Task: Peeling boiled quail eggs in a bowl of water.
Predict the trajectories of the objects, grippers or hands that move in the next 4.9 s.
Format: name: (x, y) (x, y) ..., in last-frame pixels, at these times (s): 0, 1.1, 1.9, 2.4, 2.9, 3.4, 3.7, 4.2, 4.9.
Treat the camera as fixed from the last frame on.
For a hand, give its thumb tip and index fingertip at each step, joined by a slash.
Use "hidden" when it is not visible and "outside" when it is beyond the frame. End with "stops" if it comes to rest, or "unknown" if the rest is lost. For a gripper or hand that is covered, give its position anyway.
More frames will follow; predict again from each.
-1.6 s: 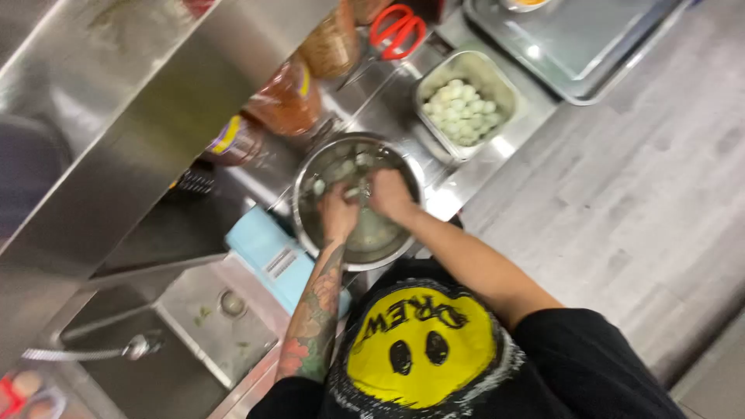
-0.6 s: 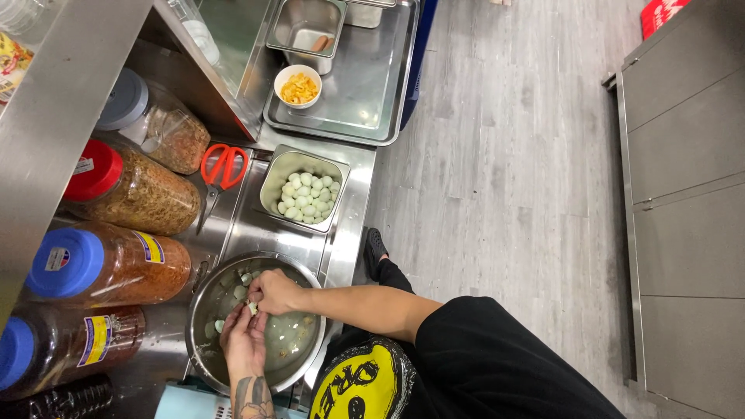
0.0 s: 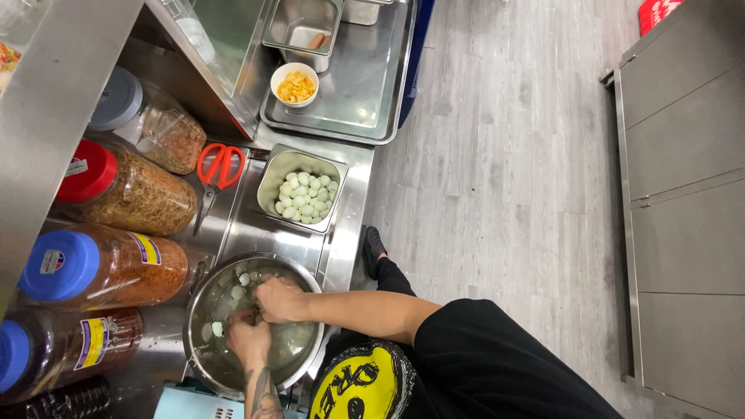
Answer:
quail egg: (255, 315) (257, 315) (260, 322) (255, 319) (272, 254) (291, 184) hidden hidden hidden
left hand: (259, 317)/(250, 311) (253, 307)/(251, 307) (253, 312)/(252, 306) (245, 310)/(248, 306) (277, 326)/(269, 323) (313, 326)/(306, 308) (293, 305)/(295, 299) (251, 299)/(252, 298) (247, 294)/(246, 290)
right hand: (267, 314)/(267, 301) (266, 323)/(270, 301) (268, 307)/(269, 283) (264, 323)/(248, 314) (275, 304)/(268, 285) (282, 194)/(284, 178) (271, 278)/(253, 270) (266, 308)/(255, 292) (298, 312)/(298, 303)

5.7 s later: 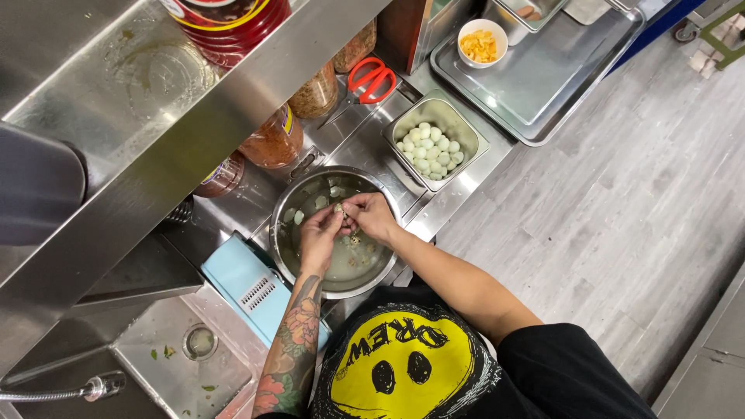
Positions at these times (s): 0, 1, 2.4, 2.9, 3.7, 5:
quail egg: (339, 208) (339, 225) (338, 224) (339, 212) stops
left hand: (341, 213)/(342, 206) (342, 229)/(333, 224) (336, 225)/(332, 218) (340, 215)/(338, 207) (341, 218)/(341, 206) (340, 214)/(339, 201)
right hand: (343, 205)/(340, 208) (347, 220)/(347, 213) (350, 221)/(350, 220) (346, 207)/(347, 206) stops

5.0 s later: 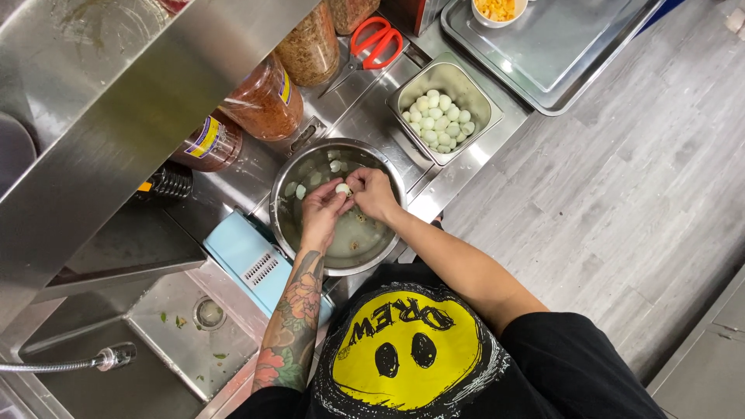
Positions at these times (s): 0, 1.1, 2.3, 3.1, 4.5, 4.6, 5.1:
left hand: (343, 192)/(342, 179) (337, 188)/(337, 180) (344, 198)/(342, 187) (324, 193)/(331, 187) (341, 186)/(345, 188) (338, 187)/(342, 187) (348, 191)/(342, 198)
right hand: (349, 181)/(349, 184) (345, 188)/(343, 180) (349, 185)/(349, 185) (343, 195)/(341, 188) (351, 199)/(345, 188) (355, 191)/(352, 185) (352, 209)/(340, 190)

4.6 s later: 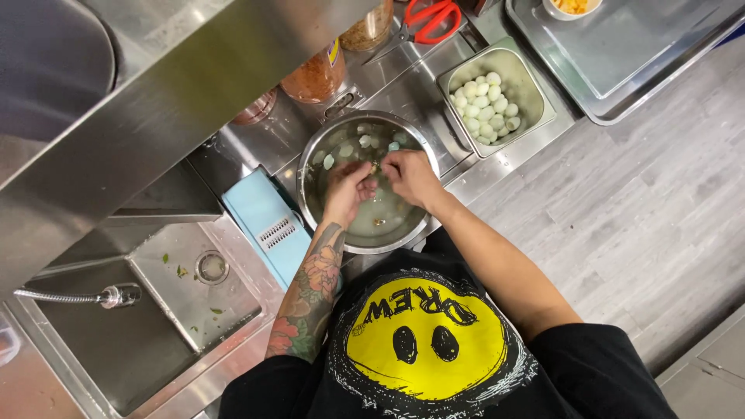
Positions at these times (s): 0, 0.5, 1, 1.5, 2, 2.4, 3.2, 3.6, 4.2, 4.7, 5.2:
left hand: (367, 163)/(369, 164) (375, 169)/(367, 175) (347, 156)/(352, 165) (376, 168)/(377, 155) (372, 168)/(365, 158) (373, 165)/(370, 158) (373, 178)/(368, 166) (372, 176)/(365, 167) (372, 177)/(365, 169) (366, 172)/(364, 163) (370, 171)/(367, 163)
right hand: (385, 170)/(382, 164) (378, 188)/(370, 167) (398, 221)/(394, 222) (384, 157)/(378, 171) (381, 166)/(381, 158) (375, 170)/(374, 161) (381, 176)/(377, 171) (378, 172)/(374, 167) (381, 171)/(378, 171) (385, 178)/(382, 176) (381, 168)/(379, 168)

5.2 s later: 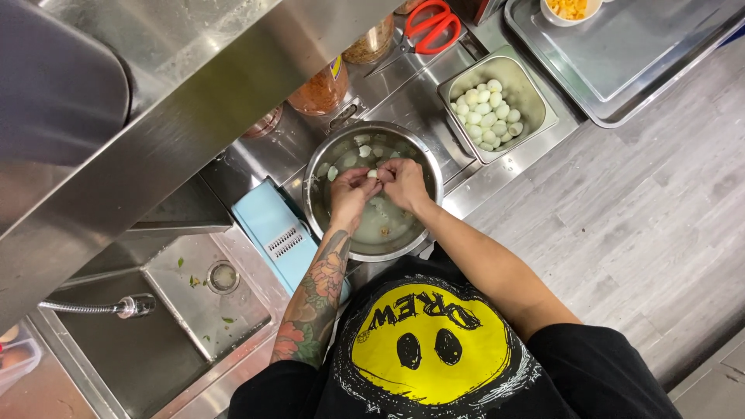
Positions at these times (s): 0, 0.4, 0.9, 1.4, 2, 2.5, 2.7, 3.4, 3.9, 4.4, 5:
left hand: (372, 177)/(370, 169) (372, 179)/(370, 169) (371, 179)/(371, 169) (370, 179)/(375, 167) (356, 174)/(361, 168) (361, 174)/(363, 169) (360, 174)/(360, 170) (354, 168)/(349, 172) (366, 198)/(359, 180) (364, 200)/(361, 197) (359, 173)/(347, 164)
right hand: (383, 174)/(382, 174) (389, 176)/(387, 176) (380, 176)/(380, 174) (383, 170)/(384, 174) (390, 175)/(392, 174) (375, 183)/(373, 175) (374, 183)/(373, 175) (390, 194)/(379, 172) (405, 137)/(409, 132) (402, 183)/(394, 177) (389, 198)/(379, 188)

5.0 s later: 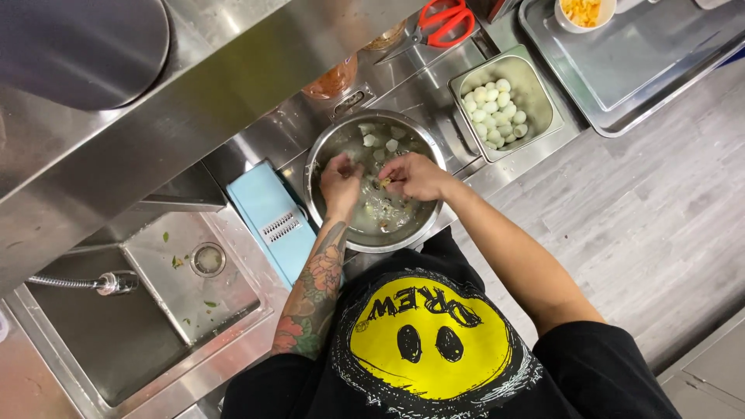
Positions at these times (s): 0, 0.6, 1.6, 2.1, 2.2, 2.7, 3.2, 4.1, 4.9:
quail egg: (383, 182) (379, 172) (377, 167) (374, 168) (375, 169) (375, 178) (378, 178) (374, 173) (371, 175)
left hand: (362, 165)/(350, 154) (368, 168)/(369, 164) (379, 171)/(379, 157) (378, 171)/(374, 160) (379, 173)/(376, 160) (379, 182)/(372, 172) (378, 186)/(375, 175) (378, 180)/(371, 169) (370, 178)/(369, 168)
right hand: (391, 191)/(381, 180) (379, 182)/(376, 175) (381, 156)/(377, 175) (382, 167)/(379, 163) (382, 166)/(380, 164) (386, 181)/(383, 178) (384, 184)/(387, 181) (385, 180)/(385, 177) (380, 170)/(380, 169)

